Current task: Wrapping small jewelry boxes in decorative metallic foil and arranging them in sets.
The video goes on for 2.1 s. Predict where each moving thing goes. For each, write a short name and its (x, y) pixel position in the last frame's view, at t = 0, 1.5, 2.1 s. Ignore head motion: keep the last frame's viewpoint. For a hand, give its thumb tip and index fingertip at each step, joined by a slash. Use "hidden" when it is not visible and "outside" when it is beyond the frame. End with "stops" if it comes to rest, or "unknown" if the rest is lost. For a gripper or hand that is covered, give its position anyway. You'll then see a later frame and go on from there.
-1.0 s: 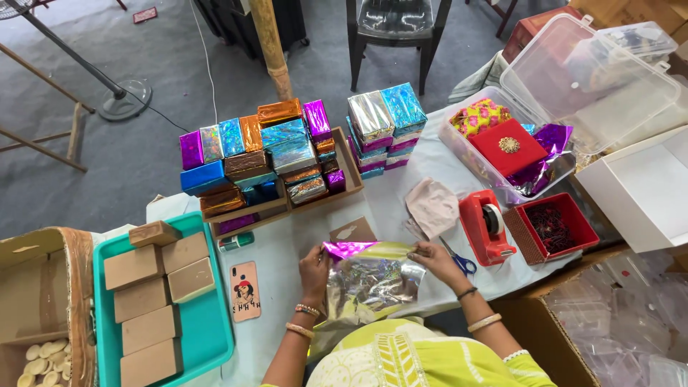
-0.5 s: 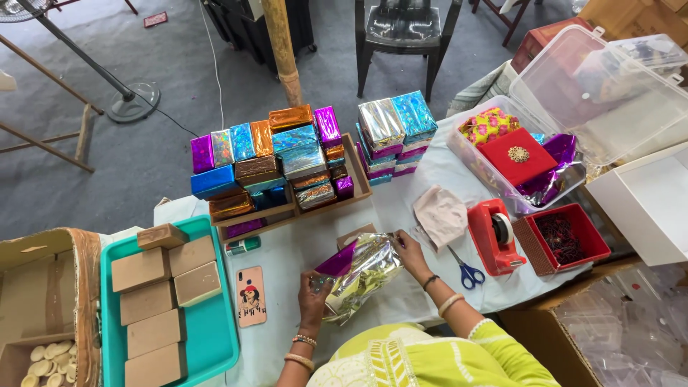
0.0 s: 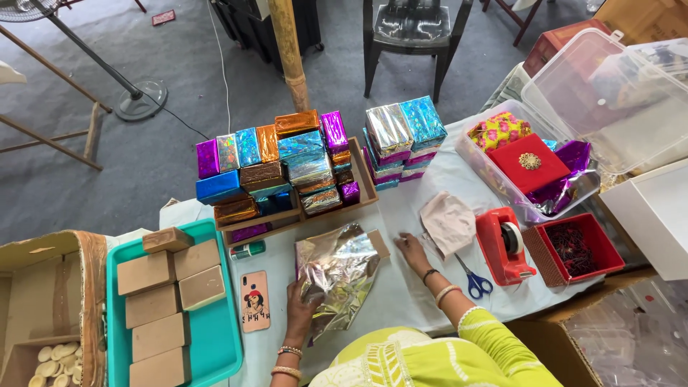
purple and silver foil sheet: (338, 277) (360, 260) (361, 262)
small brown cardboard jewelry box: (371, 248) (411, 245) (427, 249)
left hand: (322, 296)/(308, 273) (342, 286)/(354, 257) (347, 263)/(352, 245)
right hand: (396, 239)/(400, 234) (417, 247)/(418, 234) (430, 261)/(434, 263)

